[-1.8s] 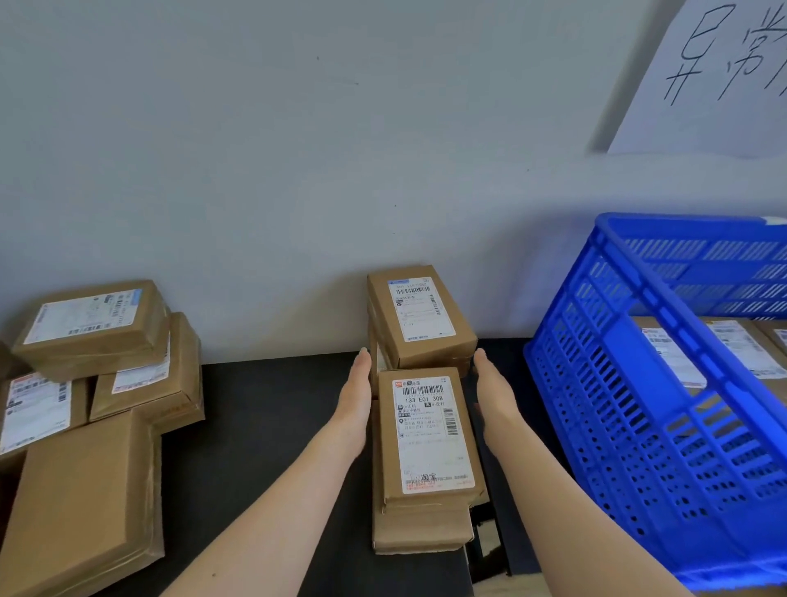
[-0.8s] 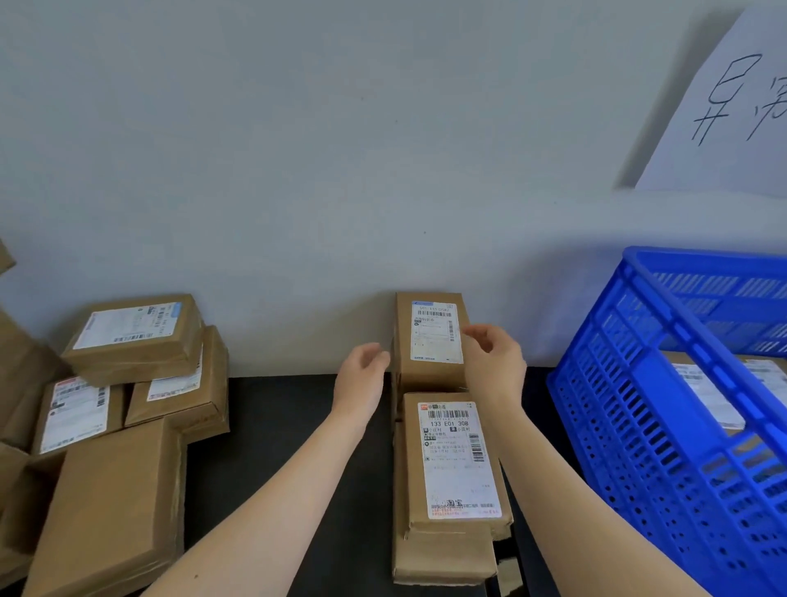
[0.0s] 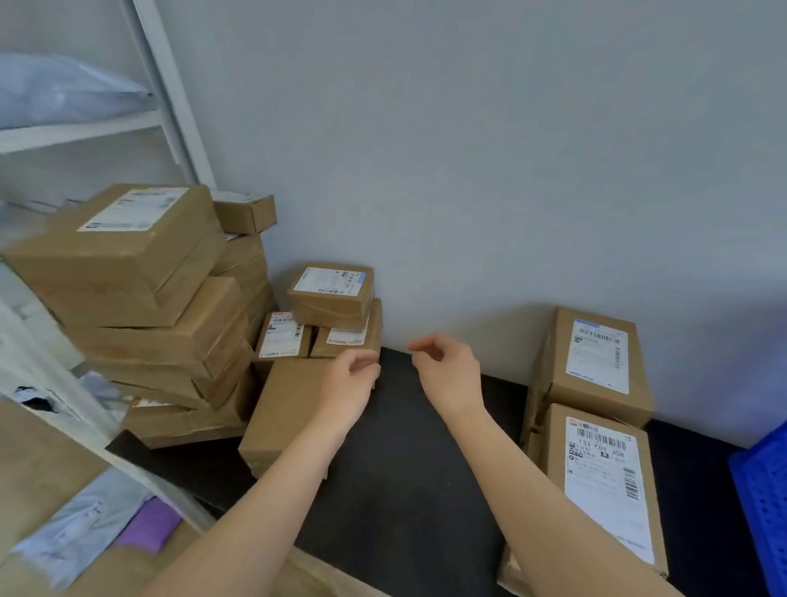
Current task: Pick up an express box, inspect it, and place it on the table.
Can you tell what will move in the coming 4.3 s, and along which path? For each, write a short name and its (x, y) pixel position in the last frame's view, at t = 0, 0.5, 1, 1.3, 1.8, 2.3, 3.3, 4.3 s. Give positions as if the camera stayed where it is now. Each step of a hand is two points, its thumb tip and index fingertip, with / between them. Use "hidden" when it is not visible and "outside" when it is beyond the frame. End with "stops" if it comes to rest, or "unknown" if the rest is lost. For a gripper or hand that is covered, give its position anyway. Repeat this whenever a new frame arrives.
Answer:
small cardboard box with blue-marked label: (332, 294) (332, 294) (327, 288) (333, 288) (364, 300) (416, 353) (420, 436) (419, 439)
left hand: (374, 363)/(380, 350) (330, 330)/(321, 315) (310, 282)/(277, 280) (313, 281)/(291, 282) (327, 280)/(319, 290) (380, 314)/(367, 312) (411, 411)/(391, 391) (413, 420)/(396, 405)
right hand: (422, 352)/(407, 341) (370, 326)/(359, 318) (349, 293)/(362, 291) (340, 290)/(352, 289) (376, 283)/(401, 290) (432, 330)/(460, 332) (432, 412)/(457, 407) (426, 418)/(450, 412)

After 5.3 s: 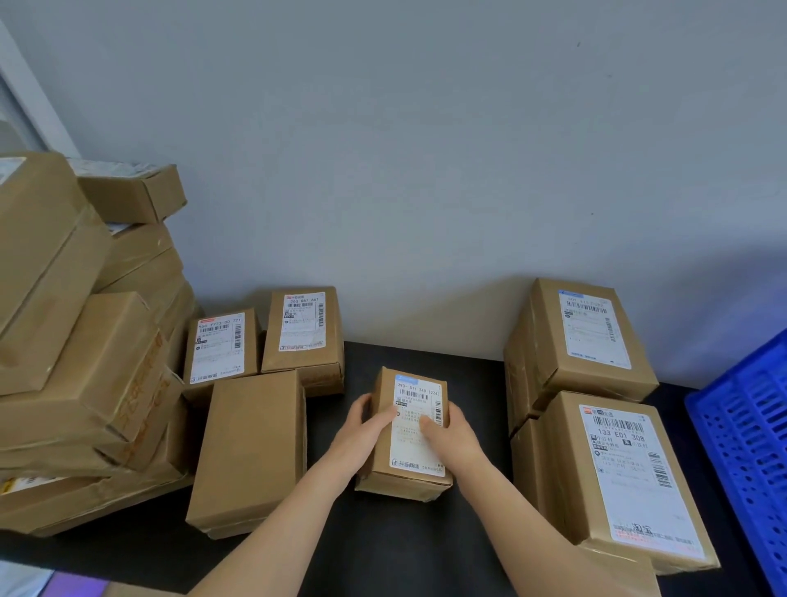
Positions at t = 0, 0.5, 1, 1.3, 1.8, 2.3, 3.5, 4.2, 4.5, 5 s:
small cardboard box with blue-marked label: (407, 433) (404, 421) (406, 425) (407, 426) (408, 425) (409, 425) (409, 426) (407, 428) (416, 434) (424, 438)
left hand: (395, 402)/(372, 391) (391, 386)/(364, 380) (402, 399)/(376, 385) (404, 402)/(379, 384) (403, 402)/(376, 385) (404, 401)/(381, 383) (361, 393)/(366, 388) (392, 395)/(370, 395) (412, 409)/(387, 392) (419, 420)/(393, 405)
right hand: (422, 415)/(441, 398) (429, 392)/(432, 391) (410, 405)/(429, 394) (413, 406)/(430, 394) (412, 405)/(432, 395) (413, 407)/(432, 396) (379, 420)/(425, 368) (419, 412)/(442, 386) (430, 416)/(453, 399) (426, 421)/(456, 401)

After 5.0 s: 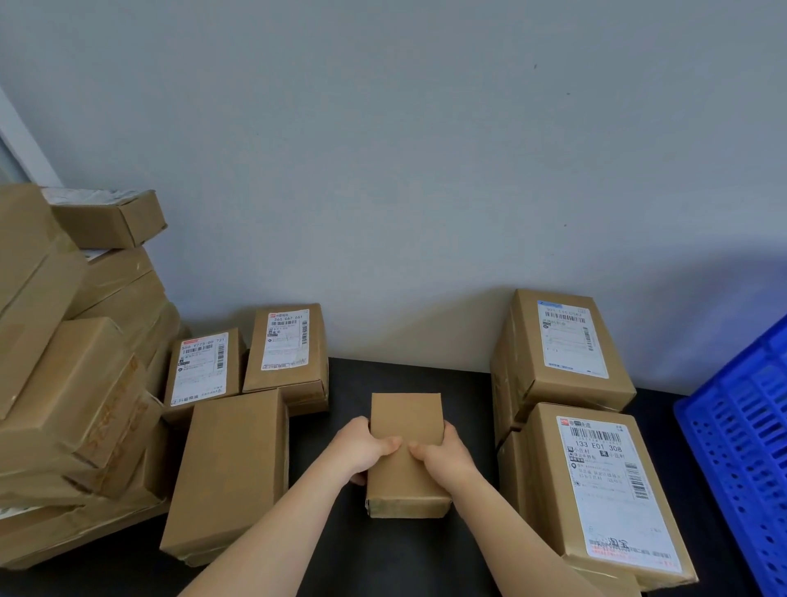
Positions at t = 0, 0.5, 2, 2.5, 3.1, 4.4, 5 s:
small cardboard box with blue-marked label: (407, 454) (408, 454) (397, 439) (403, 457) (401, 458) (393, 438) (393, 437)
left hand: (401, 436)/(376, 422) (399, 438)/(373, 421) (372, 401)/(361, 401) (397, 424)/(374, 406) (398, 431)/(382, 416) (389, 412)/(363, 391) (389, 411)/(365, 392)
right hand: (408, 437)/(439, 415) (409, 439)/(442, 416) (395, 408)/(437, 407) (401, 433)/(419, 425) (401, 431)/(416, 424) (404, 415)/(425, 415) (403, 415)/(426, 416)

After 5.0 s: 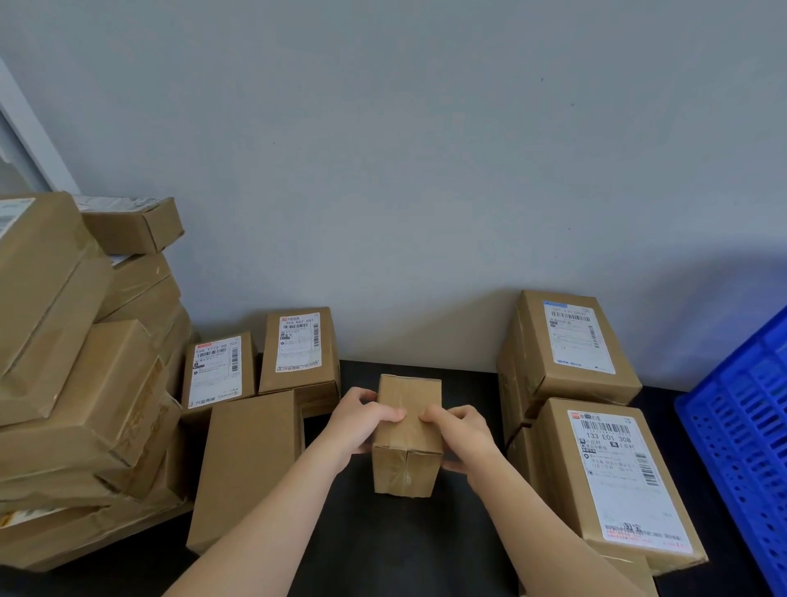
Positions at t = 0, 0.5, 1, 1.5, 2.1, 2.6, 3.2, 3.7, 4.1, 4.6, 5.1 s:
small cardboard box with blue-marked label: (408, 434) (409, 435) (410, 416) (420, 408) (423, 408) (429, 410) (422, 377) (415, 370) (460, 385) (475, 373) (476, 374)
left hand: (405, 409)/(380, 392) (368, 405)/(370, 409) (380, 446)/(387, 426) (386, 386)/(386, 388) (406, 381)/(401, 367) (410, 381)/(413, 363) (383, 376)/(352, 390) (403, 357)/(371, 360) (452, 380)/(440, 364) (462, 370)/(451, 357) (409, 344)/(412, 340)
right hand: (418, 413)/(439, 413) (449, 422)/(443, 431) (425, 444)/(435, 428) (425, 428)/(446, 384) (430, 394)/(448, 387) (425, 382)/(466, 380) (453, 363)/(483, 355) (435, 386)/(470, 391) (455, 408)/(468, 417) (466, 395)/(461, 399) (422, 385)/(418, 381)

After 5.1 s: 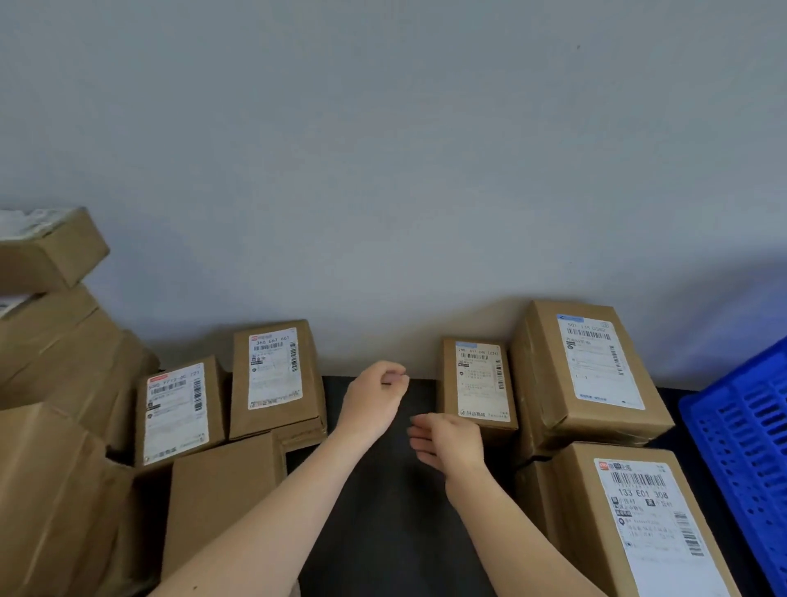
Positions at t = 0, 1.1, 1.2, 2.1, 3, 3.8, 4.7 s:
long plain taped cardboard box: (224, 507) (224, 507) (224, 507) (231, 569) (368, 546) (380, 504) (381, 508)
left hand: (404, 374)/(406, 365) (247, 402)/(231, 377) (237, 406)/(225, 381) (222, 438)/(234, 408) (329, 487)/(303, 468) (366, 472)/(339, 447) (363, 472)/(343, 445)
right hand: (421, 419)/(415, 415) (289, 402)/(331, 390) (280, 416)/(327, 413) (269, 516)/(292, 490) (374, 500)/(407, 465) (376, 473)/(412, 460) (379, 470)/(413, 453)

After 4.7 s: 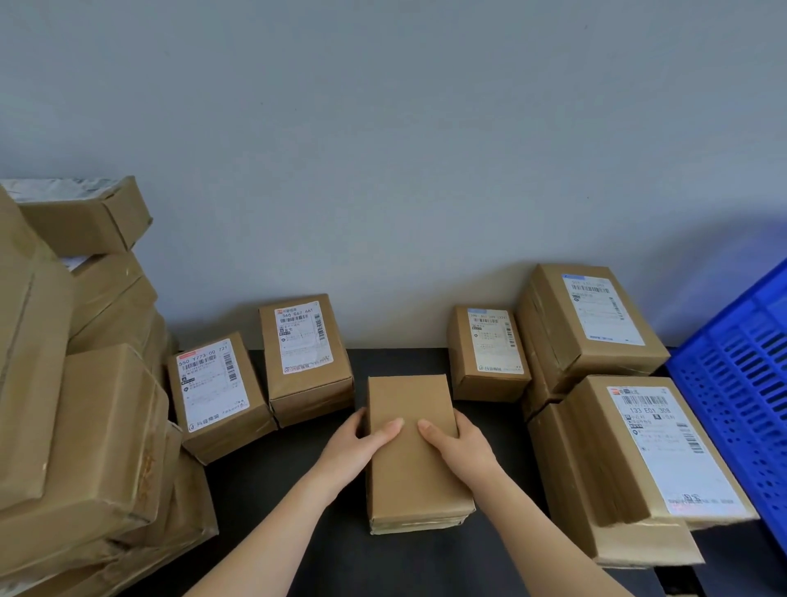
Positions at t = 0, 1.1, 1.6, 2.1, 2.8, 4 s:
long plain taped cardboard box: (417, 453) (414, 441) (404, 432) stops
left hand: (404, 416)/(375, 402) (361, 377)/(358, 390) (376, 362)/(370, 370) (391, 379)/(373, 377) (398, 384)/(378, 397) (393, 385)/(375, 406)
right hand: (416, 416)/(440, 405) (419, 398)/(453, 380) (426, 375)/(447, 393) (404, 394)/(418, 399) (410, 398)/(419, 397) (404, 396)/(424, 397)

